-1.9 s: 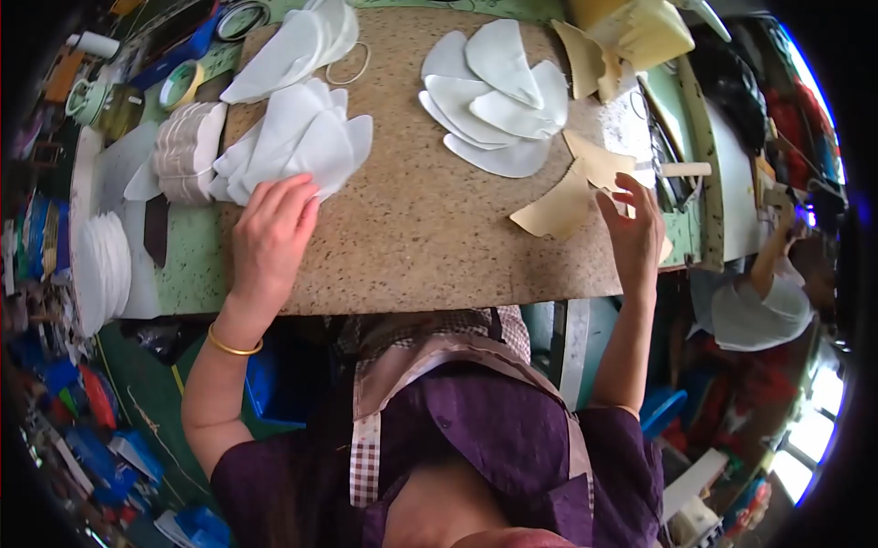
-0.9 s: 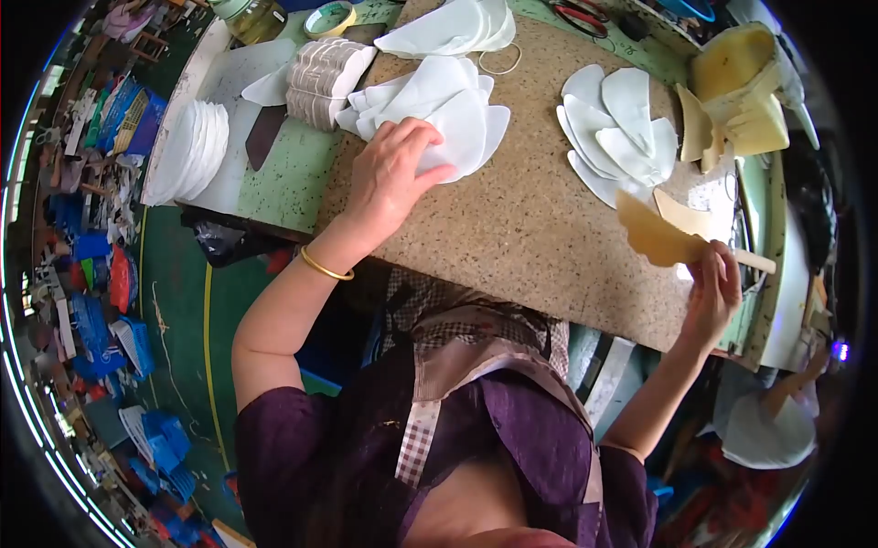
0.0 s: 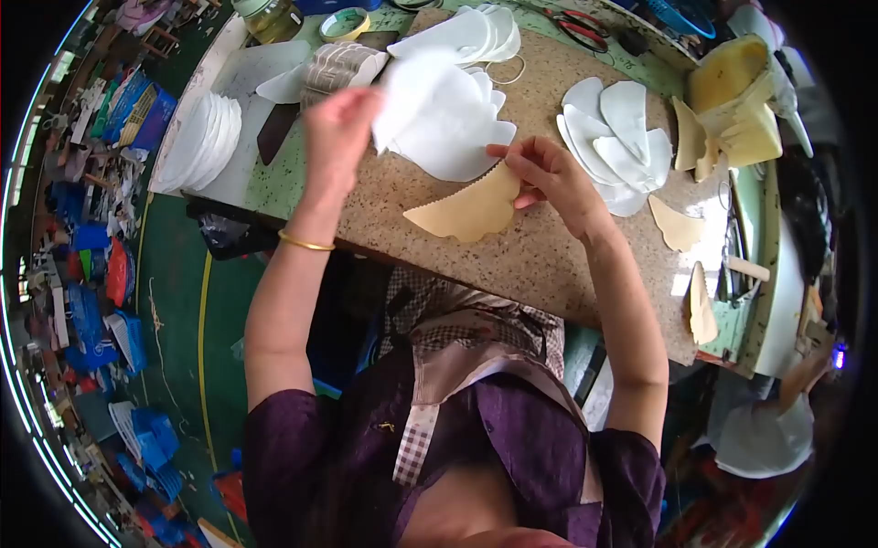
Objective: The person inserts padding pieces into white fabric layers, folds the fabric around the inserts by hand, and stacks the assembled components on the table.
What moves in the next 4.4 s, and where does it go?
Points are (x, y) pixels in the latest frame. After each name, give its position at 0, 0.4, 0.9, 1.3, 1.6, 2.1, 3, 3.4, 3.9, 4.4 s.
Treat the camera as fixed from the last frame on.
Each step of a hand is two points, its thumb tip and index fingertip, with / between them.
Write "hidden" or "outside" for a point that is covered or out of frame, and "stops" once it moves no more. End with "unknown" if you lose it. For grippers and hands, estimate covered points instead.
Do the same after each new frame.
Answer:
white half-moon fabric piece: (409, 93) (536, 236) (520, 261) (520, 261) (520, 261) (520, 261) (530, 223) (566, 206) (546, 222) (512, 263)
scalloped padding insert: (469, 210) (611, 166) (468, 176) (468, 179) (550, 198) (574, 198) (520, 257) (525, 229) hidden hidden
scalloped padding insert: (675, 225) (675, 225) (675, 225) (675, 225) (675, 225) (675, 225) (675, 225) (675, 225) (682, 237) (646, 261)
tan backing paper: hidden hidden hidden hidden (450, 184) (351, 300) hidden hidden hidden hidden
left hand: (380, 101)/(382, 96) (528, 266)/(538, 253) (547, 218)/(546, 217) (519, 233)/(514, 226) (496, 260)/(487, 255) (369, 284)/(343, 268) (501, 235)/(485, 213) (520, 259)/(477, 181) (523, 263)/(534, 228) (628, 242)/(616, 232)
right hand: (512, 156)/(506, 160) (674, 186)/(679, 174) (552, 233)/(549, 205) (536, 240)/(532, 214) (557, 211)/(541, 202) (619, 197)/(605, 197) (554, 246)/(572, 226) (579, 243)/(599, 229) (695, 245)/(709, 231) (673, 272)/(680, 258)

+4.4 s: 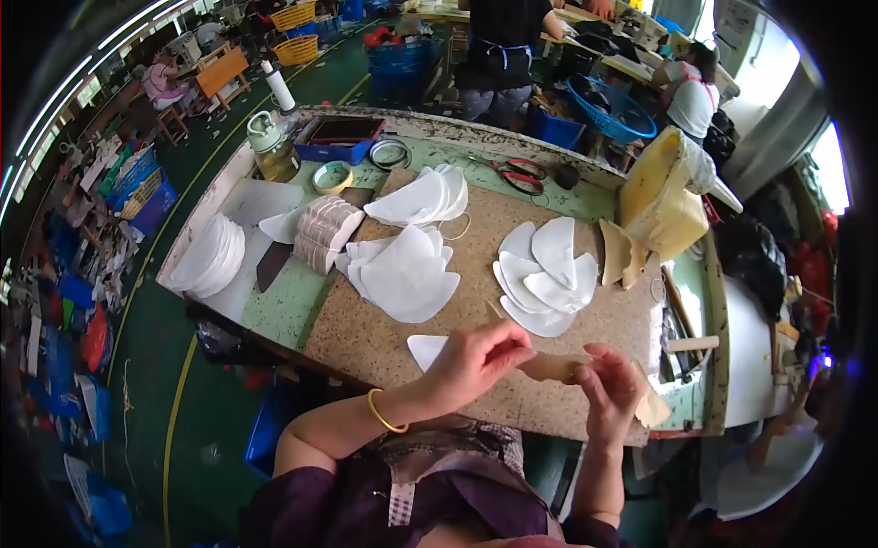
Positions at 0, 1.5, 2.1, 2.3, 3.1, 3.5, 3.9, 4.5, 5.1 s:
white half-moon fabric piece: (428, 351) (428, 351) (428, 351) (428, 351) (428, 351) (451, 326) (452, 342) (466, 335) hidden
white half-moon fabric piece: hidden hidden hidden hidden (416, 295) (416, 295) (416, 295) (469, 318) (455, 358)
scalloped padding insert: (549, 364) (473, 344) (453, 371) (492, 372) (464, 352) (464, 363) (460, 373) (465, 365) hidden
tan backing paper: hidden (414, 317) (320, 394) hidden hidden hidden hidden hidden hidden
left hand: (530, 354)/(520, 348) (457, 361)/(457, 357) (442, 388)/(418, 379) (479, 382)/(467, 370) (421, 343)/(432, 334) (439, 358)/(420, 361) (396, 323)/(389, 307) (444, 330)/(446, 321) (401, 303)/(404, 299)
right hand: (575, 368)/(581, 356) (501, 341)/(494, 334) (493, 353)/(482, 355) (517, 402)/(516, 362) (503, 342)/(512, 324) (494, 353)/(501, 331) (485, 354)/(504, 333) (489, 361)/(506, 336) (488, 361)/(502, 338)

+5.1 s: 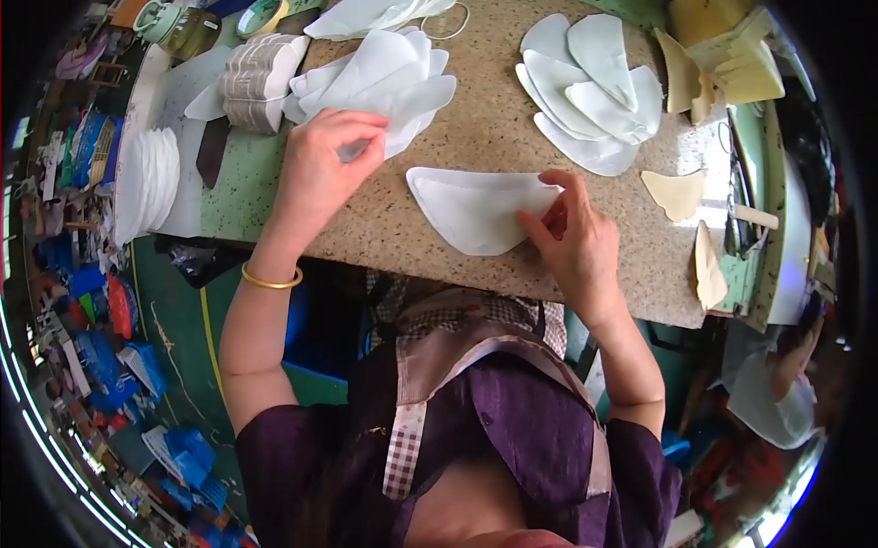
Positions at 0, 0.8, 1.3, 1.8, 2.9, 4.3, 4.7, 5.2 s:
white half-moon fabric piece: (409, 112) (502, 203) (461, 213) (461, 213) (461, 213) (487, 190) (491, 181) (498, 178)
scalloped padding insert: (675, 193) (675, 193) (670, 181) (642, 234) (542, 239) (487, 222) (493, 198) hidden
left hand: (380, 145)/(384, 138) (490, 294)/(509, 230) (564, 285)/(587, 261) (636, 245)/(639, 235) (349, 304)/(343, 287) (443, 195)/(418, 192) (441, 243)/(367, 179) (461, 236)/(484, 211)
right hand: (527, 216)/(546, 182) (687, 175)/(700, 158) (710, 180)/(716, 172) (644, 249)/(650, 223) (619, 175)/(605, 177) (525, 205)/(536, 169) (558, 208)/(580, 178) (649, 112)/(667, 84)

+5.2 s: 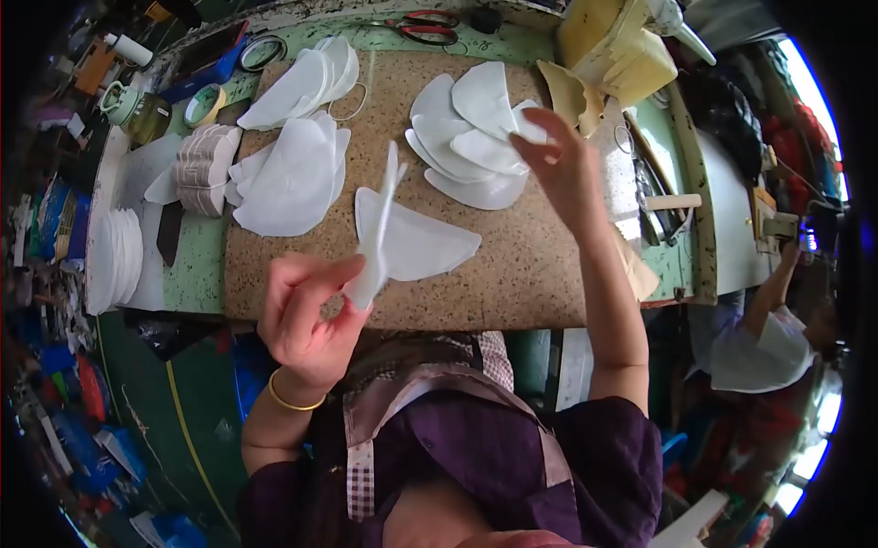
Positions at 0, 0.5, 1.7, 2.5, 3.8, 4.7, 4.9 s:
white half-moon fabric piece: hidden (449, 245) (381, 268) (381, 268) (381, 268) (391, 234) (392, 237)
scalloped padding insert: (582, 107) (594, 124) (565, 234) (472, 258) (336, 323) (390, 264) (392, 266)
left hand: (352, 278)/(352, 254) (431, 281)/(431, 231) (531, 309)/(543, 287) (537, 272)/(531, 260) (374, 313)/(320, 300) (357, 245)/(339, 244) (363, 255)/(345, 237)
right hand: (515, 142)/(530, 111) (609, 135)/(610, 122) (553, 246)/(556, 243) (556, 255)/(551, 227) (369, 339)/(355, 264) (433, 252)/(440, 232) (433, 255)/(439, 229)

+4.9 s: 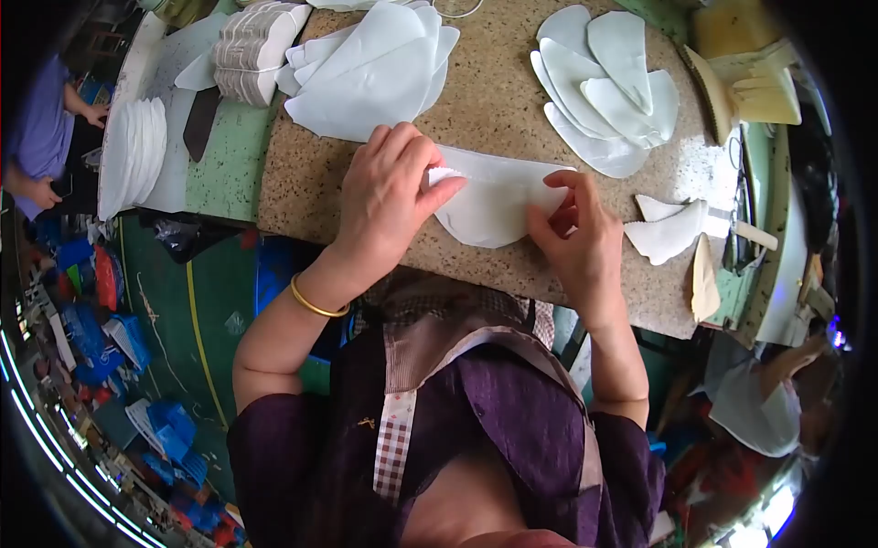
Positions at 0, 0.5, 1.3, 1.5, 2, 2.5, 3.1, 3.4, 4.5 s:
white half-moon fabric piece: (491, 173) (506, 216) (129, 153) hidden hidden hidden hidden hidden hidden
white half-moon fabric piece: hidden hidden (370, 88) (370, 88) (370, 88) (370, 88) (352, 45) (493, 180) (493, 282)
scalloped padding insert: (488, 211) (507, 222) hidden hidden hidden hidden hidden hidden hidden
scalloped padding insert: (665, 237) (665, 237) (665, 237) (665, 237) (665, 237) (665, 237) (665, 237) (646, 237) (493, 204)
left hand: (451, 185)/(435, 160) (471, 192)/(495, 139) (118, 155)/(107, 143) (142, 176)/(105, 130) (144, 169)/(113, 120) (289, 137)/(292, 98) (289, 63)/(302, 58) (466, 213)/(481, 206) (545, 244)/(547, 232)
right hand: (536, 209)/(551, 181) (527, 223)/(528, 172) (507, 185)/(508, 145) (506, 187)/(505, 155) (502, 193)/(502, 177) (545, 206)/(546, 191) (687, 232)/(721, 212) (641, 244)/(652, 232) (570, 257)/(572, 217)

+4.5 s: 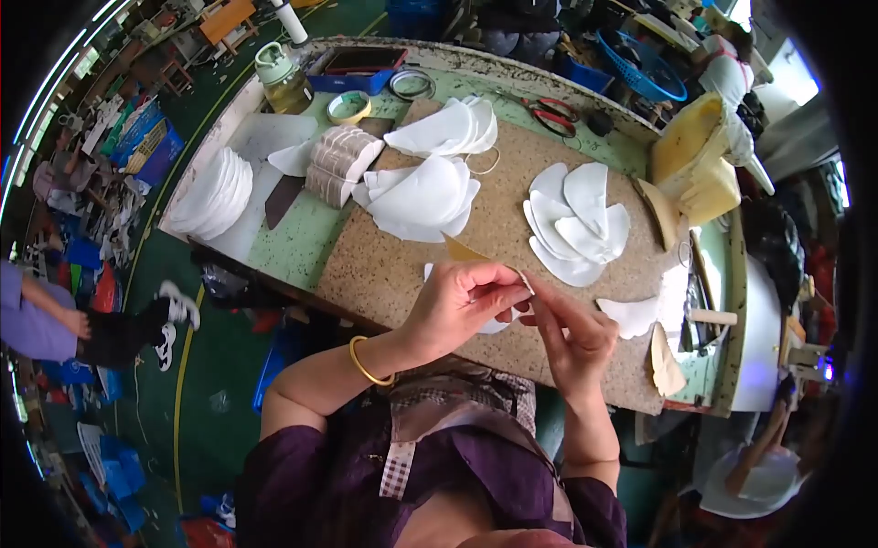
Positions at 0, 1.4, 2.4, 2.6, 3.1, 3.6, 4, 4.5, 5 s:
white half-moon fabric piece: (491, 321) (491, 321) (497, 269) (483, 264) (486, 287) (468, 289) stops
scalloped padding insert: (494, 269) (490, 300) (497, 276) (485, 273) hidden hidden hidden hidden hidden
scalloped padding insert: (630, 315) (630, 315) (630, 315) (630, 315) (630, 310) (671, 321) (530, 283) (454, 261) (541, 272)
left hand: (520, 297)/(522, 293) (474, 286)/(459, 278) (446, 293)/(409, 235) (471, 286)/(465, 259) (476, 328)/(490, 304) (557, 353)/(567, 343) (547, 318)/(548, 311) (500, 302)/(499, 292) (387, 343)/(363, 315)
right hand: (534, 304)/(532, 276) (544, 299)/(531, 277) (521, 292)/(537, 277) (511, 294)/(528, 275) (618, 310)/(620, 308) (672, 310)/(681, 300) (551, 335)/(556, 308) (513, 305)/(514, 286) (581, 267)/(569, 265)

